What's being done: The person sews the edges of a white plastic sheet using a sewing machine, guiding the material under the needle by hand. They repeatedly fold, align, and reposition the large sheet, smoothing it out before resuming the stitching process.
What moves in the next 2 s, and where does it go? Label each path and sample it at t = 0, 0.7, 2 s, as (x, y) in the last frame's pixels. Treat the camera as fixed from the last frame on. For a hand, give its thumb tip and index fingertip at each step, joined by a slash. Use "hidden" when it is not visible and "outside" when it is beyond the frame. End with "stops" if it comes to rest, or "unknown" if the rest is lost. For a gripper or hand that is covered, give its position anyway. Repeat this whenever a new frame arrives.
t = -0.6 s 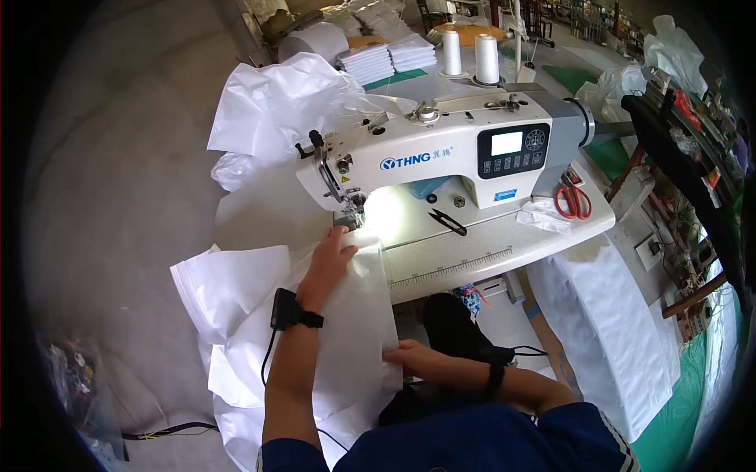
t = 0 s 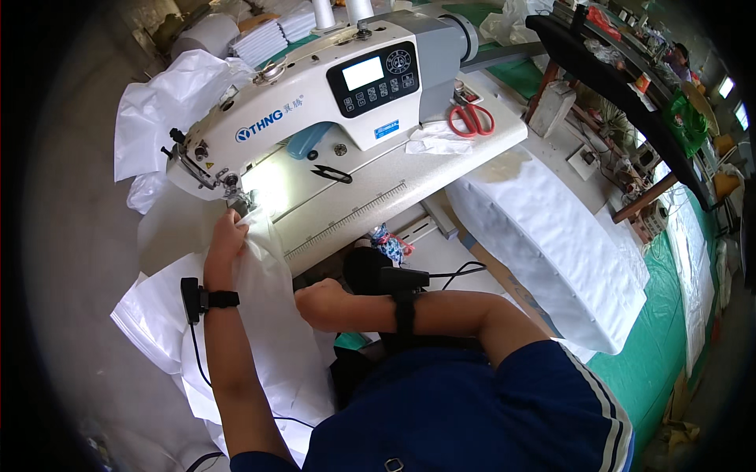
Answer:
large white plastic sheet: (236, 340) (225, 316) (237, 344)
left hand: (247, 227)/(241, 225) (239, 225)/(236, 222) (227, 230)/(227, 223)
right hand: (316, 314)/(317, 311) (347, 433)/(351, 414) (247, 231)/(251, 220)

